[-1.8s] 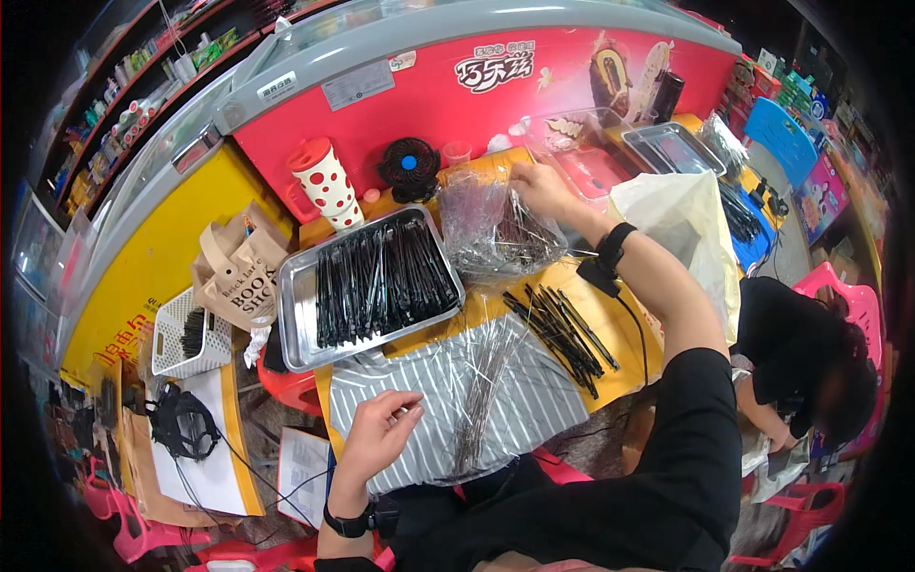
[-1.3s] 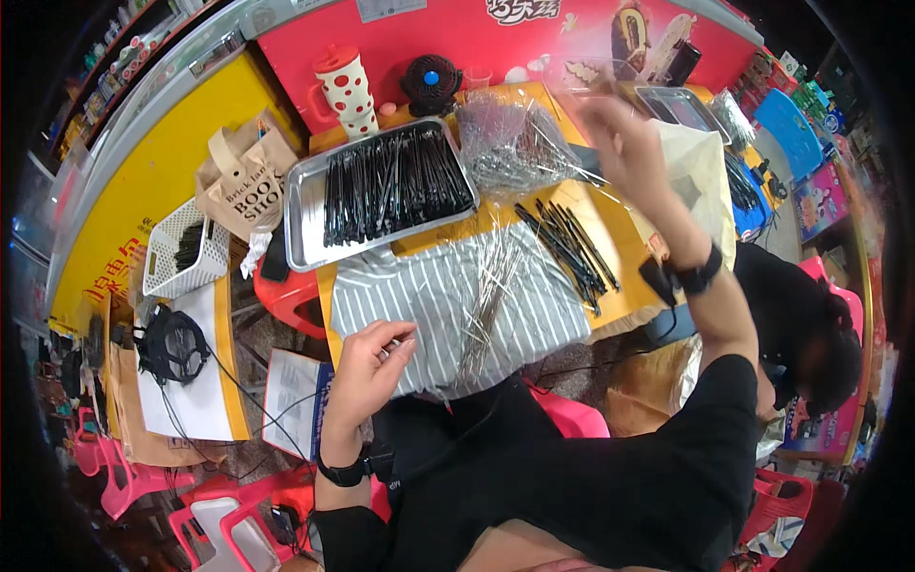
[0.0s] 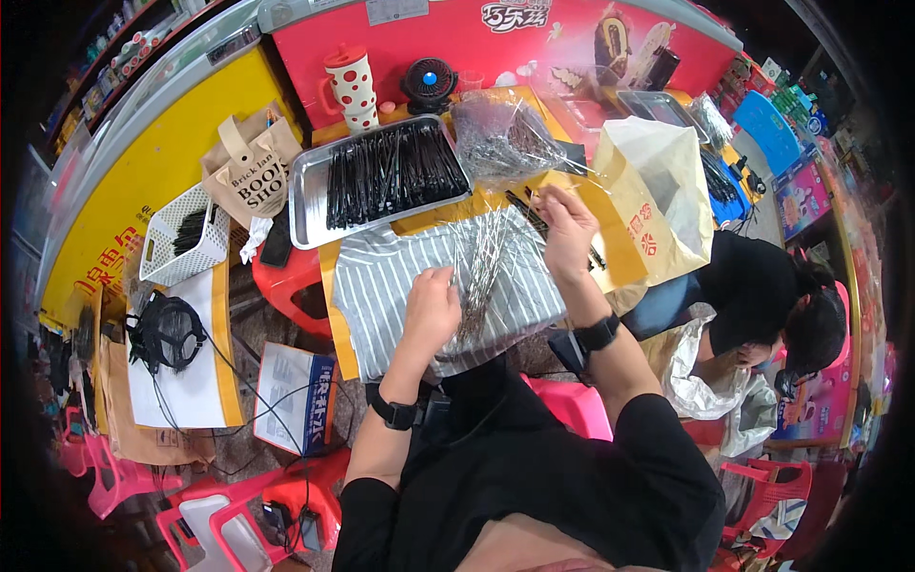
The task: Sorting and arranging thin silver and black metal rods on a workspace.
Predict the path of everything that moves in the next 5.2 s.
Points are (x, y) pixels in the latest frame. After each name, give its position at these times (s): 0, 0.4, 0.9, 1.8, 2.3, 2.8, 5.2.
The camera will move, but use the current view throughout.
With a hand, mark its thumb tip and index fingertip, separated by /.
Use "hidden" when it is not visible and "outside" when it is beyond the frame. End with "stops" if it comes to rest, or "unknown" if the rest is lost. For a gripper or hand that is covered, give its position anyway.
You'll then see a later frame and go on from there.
left hand: (452, 289)/(450, 270) (457, 280)/(449, 269) (454, 281)/(450, 281) (430, 296)/(429, 295) (422, 302)/(424, 295) (422, 302)/(422, 298) (471, 318)/(458, 295)
right hand: (551, 198)/(547, 186) (545, 266)/(543, 254) (574, 319)/(572, 318) (496, 306)/(496, 292) (490, 319)/(491, 306) (491, 339)/(492, 326) (503, 262)/(506, 250)

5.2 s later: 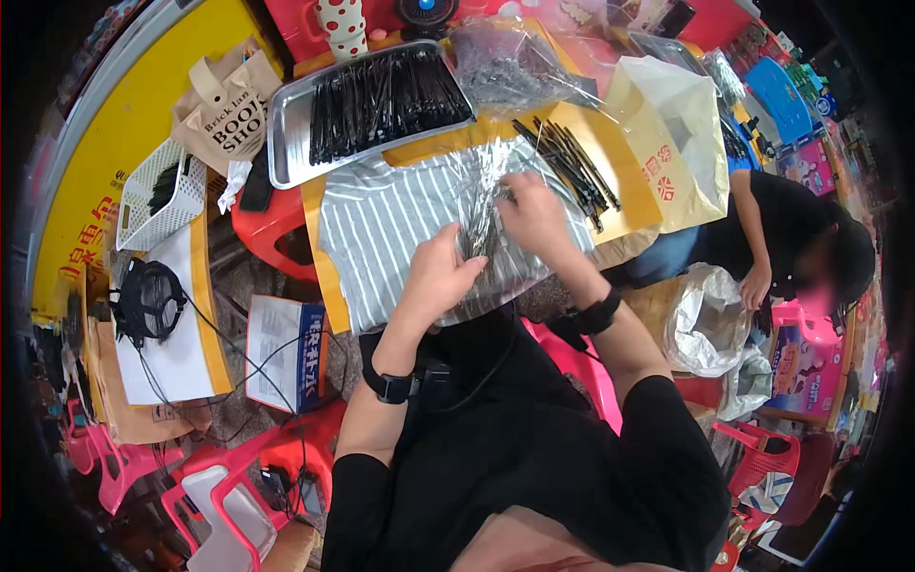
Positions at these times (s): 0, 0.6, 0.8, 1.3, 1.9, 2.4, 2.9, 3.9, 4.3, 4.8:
black hinged metal rod: hidden hidden hidden hidden hidden hidden hidden (522, 213) (439, 232) (450, 244)
left hand: (474, 261)/(458, 234) (473, 239)/(454, 216) (440, 218)/(422, 201) (485, 216)/(476, 206) (379, 237)/(373, 223) (376, 239)/(369, 226) (388, 248)/(384, 236) (527, 283)/(535, 264) (455, 283)/(460, 261) (460, 299)/(458, 266)
right hand: (509, 199)/(512, 185) (559, 310)/(555, 306) (539, 341)/(528, 333) (556, 248)/(557, 235) (523, 249)/(530, 233) (519, 244)/(515, 224) (610, 190)/(606, 179) (535, 278)/(537, 256) (549, 258)/(552, 249) (560, 267)/(560, 261)

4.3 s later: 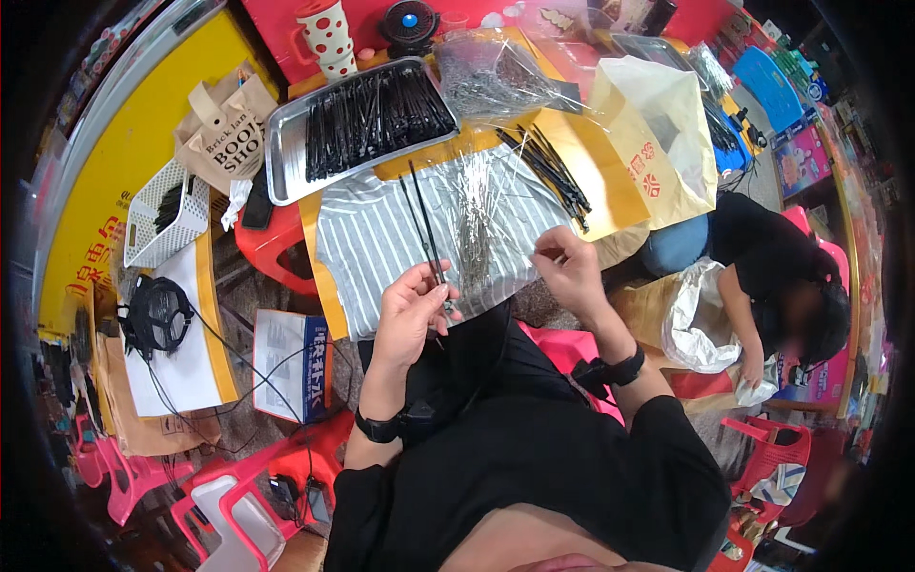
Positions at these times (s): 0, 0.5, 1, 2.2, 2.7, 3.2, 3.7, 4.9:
black hinged metal rod: (427, 240) (440, 251) (451, 249) (447, 248) (435, 247) (441, 242) (453, 247) (429, 261)
thin silver wire rod: hidden (517, 282) (516, 272) (530, 276) (518, 280) (543, 271) (525, 279) (457, 290)
left hand: (445, 288)/(449, 266) (451, 303)/(448, 272) (457, 300)/(454, 269) (457, 301)/(453, 270) (451, 298)/(445, 267) (454, 296)/(448, 263) (460, 308)/(457, 270) (395, 291)/(400, 282)
right hand: (536, 260)/(538, 251) (548, 268)/(547, 262) (547, 265)/(549, 261) (589, 262)/(586, 253) (562, 266)/(562, 266) (603, 263)/(601, 258) (568, 269)/(569, 269) (445, 286)/(435, 288)

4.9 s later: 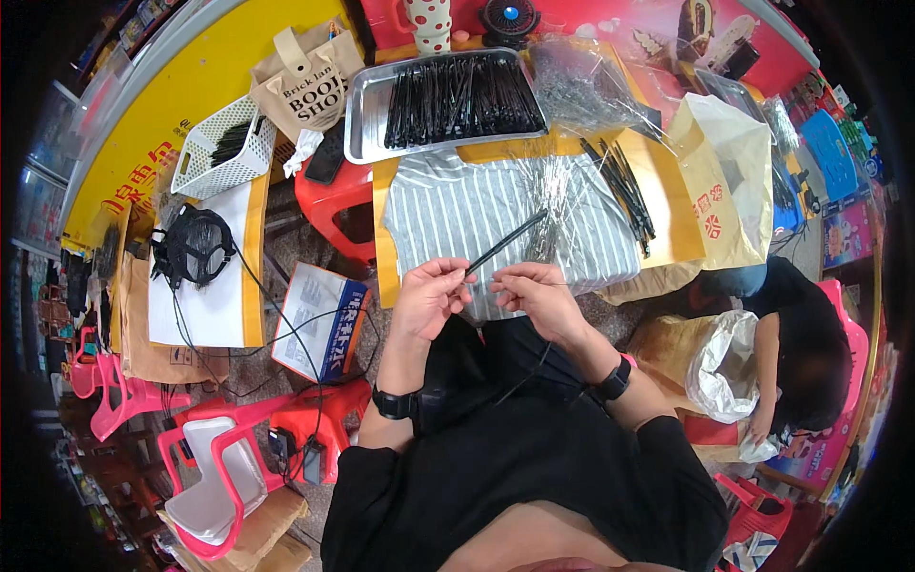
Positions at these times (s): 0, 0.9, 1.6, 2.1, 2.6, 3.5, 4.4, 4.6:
black hinged metal rod: (496, 249) (465, 256) (491, 258) (488, 265) (505, 286) (498, 263) stops
thin silver wire rod: (518, 283) (545, 265) (537, 277) (531, 279) (521, 285) (539, 264) (527, 267) (526, 263)
left hand: (456, 271)/(463, 263) (479, 303)/(472, 288) (486, 316)/(494, 280) (484, 321)/(492, 287) (469, 324)/(477, 304) (490, 301)/(507, 292) stops
right hand: (507, 277)/(497, 277) (520, 262)/(503, 262) (510, 291)/(506, 276) (508, 292)/(505, 278) (558, 252)/(546, 252) (565, 237)/(550, 239) (519, 274)/(518, 259) (510, 280)/(514, 267)

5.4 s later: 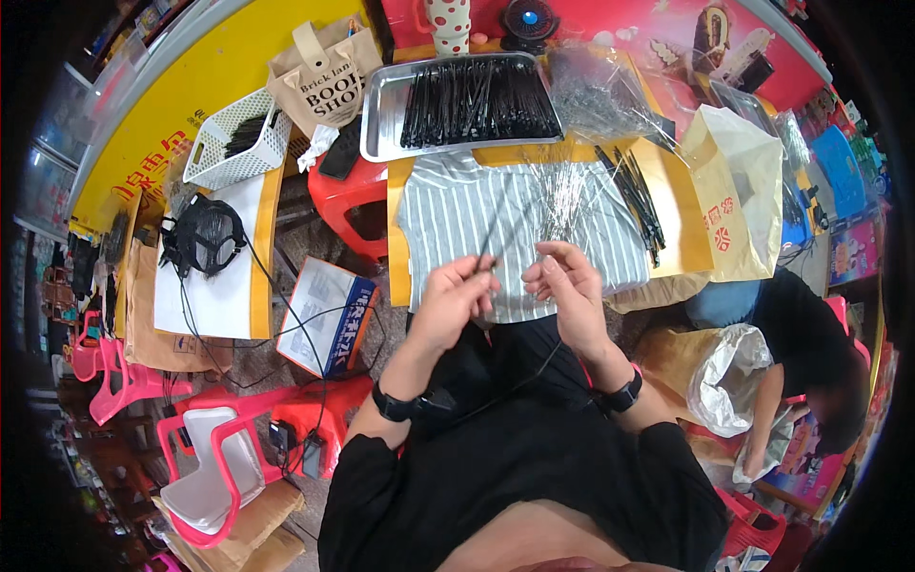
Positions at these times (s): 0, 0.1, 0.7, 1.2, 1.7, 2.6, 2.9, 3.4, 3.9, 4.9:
black hinged metal rod: (490, 240) (478, 213) (530, 231) (514, 226) (417, 95) hidden hidden hidden hidden hidden
black hinged metal rod: hidden hidden hidden hidden hidden (639, 206) (585, 247) (507, 242) (509, 240) (493, 244)
left hand: (486, 273)/(496, 263) (478, 249)/(489, 235) (515, 268)/(528, 253) (504, 257)/(514, 241) (422, 115)/(421, 101) (503, 232)/(510, 214) (566, 283)/(574, 276) (511, 279)/(523, 272) (509, 295)/(517, 269) (499, 283)/(509, 272)
right hand: (547, 264)/(538, 249) (558, 263)/(549, 248) (541, 236)/(552, 211) (540, 241)/(550, 210) (642, 243)/(645, 233) (657, 244)/(659, 236) (597, 291)/(598, 279) (598, 271)/(604, 259) (607, 279)/(603, 269) (585, 195)/(584, 193)

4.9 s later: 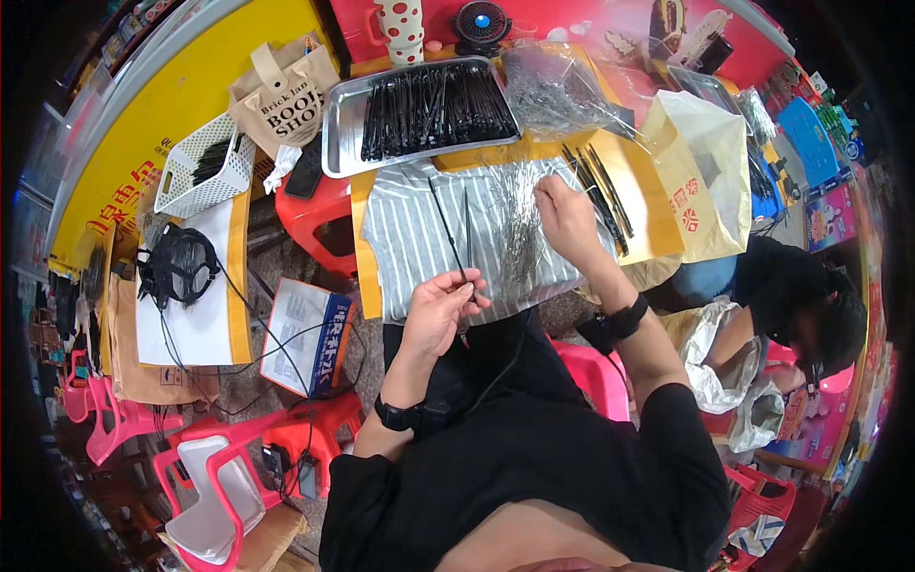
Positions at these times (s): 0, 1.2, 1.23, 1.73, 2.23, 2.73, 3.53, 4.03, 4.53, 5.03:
black hinged metal rod: (459, 249) (454, 245) (457, 245) (470, 245) (470, 252) (472, 260) (478, 282) (474, 288) (474, 289) (449, 281)
thin silver wire rod: hidden (528, 217) (529, 217) (537, 219) (554, 216) (541, 218) (512, 262) (504, 265) (503, 264) (516, 246)
left hand: (469, 287)/(478, 275) (464, 286)/(474, 278) (465, 287)/(475, 279) (472, 295)/(475, 284) (474, 294)/(463, 258) (468, 292)/(447, 251) (481, 309)/(482, 269) (481, 312)/(486, 280) (482, 313)/(485, 278) (457, 304)/(459, 286)
right hand: (546, 192)/(544, 190) (545, 196)/(542, 199) (546, 198)/(543, 200) (564, 186)/(560, 183) (600, 167)/(600, 163) (566, 196)/(562, 193) (521, 239)/(517, 230) (504, 243)/(503, 236) (505, 243)/(502, 236) (542, 218)/(539, 216)

